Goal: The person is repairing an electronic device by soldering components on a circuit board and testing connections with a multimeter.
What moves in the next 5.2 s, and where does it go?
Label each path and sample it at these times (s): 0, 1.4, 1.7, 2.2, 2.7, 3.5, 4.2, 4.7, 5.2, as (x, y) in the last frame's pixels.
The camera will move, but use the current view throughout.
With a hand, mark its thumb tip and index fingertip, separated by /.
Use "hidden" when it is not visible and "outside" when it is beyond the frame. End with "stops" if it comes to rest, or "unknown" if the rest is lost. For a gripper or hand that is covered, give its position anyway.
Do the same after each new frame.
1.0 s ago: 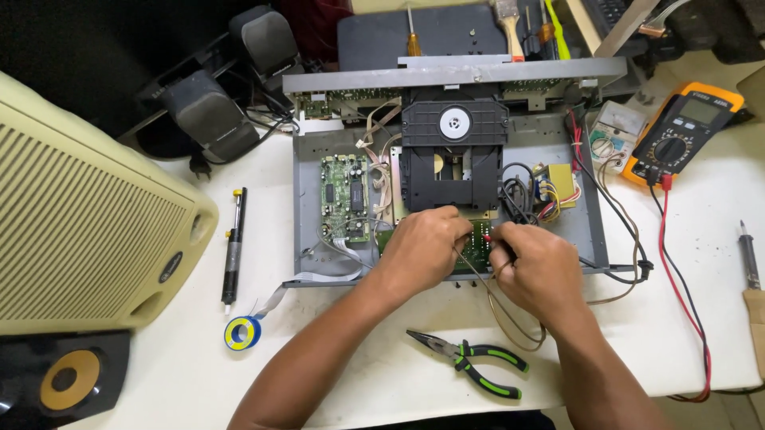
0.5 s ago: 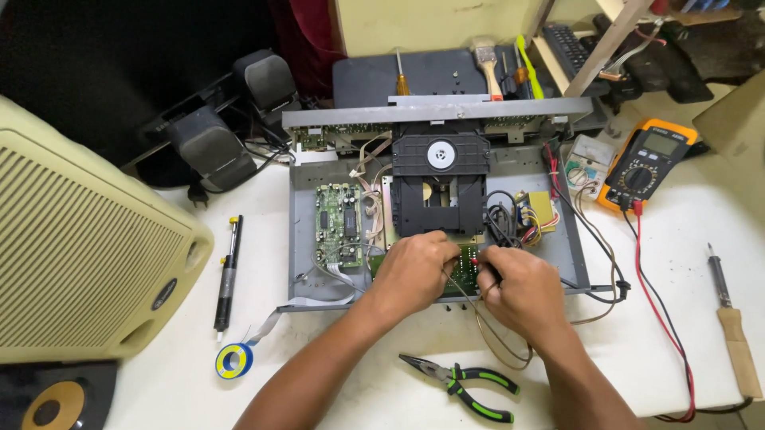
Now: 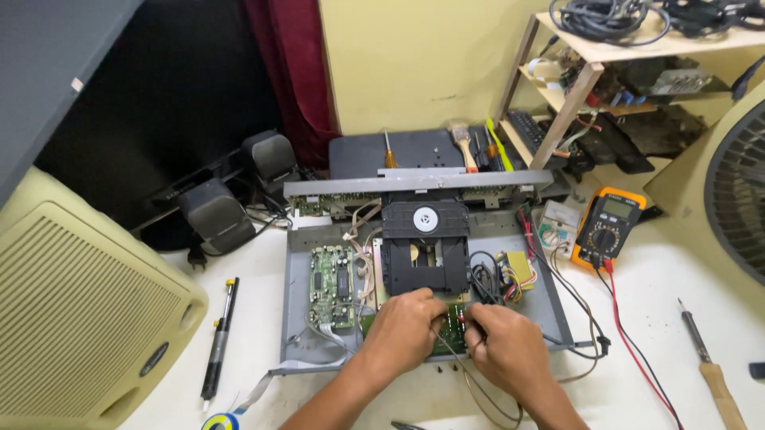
left hand: (437, 314)/(439, 321) (441, 317)/(441, 317) (439, 310)/(443, 308) (438, 304)/(447, 301) (444, 307)/(453, 312) stops
right hand: (475, 328)/(470, 322) (476, 328)/(471, 322) (475, 321)/(472, 319) (482, 314)/(478, 310) (477, 316)/(473, 317) stops

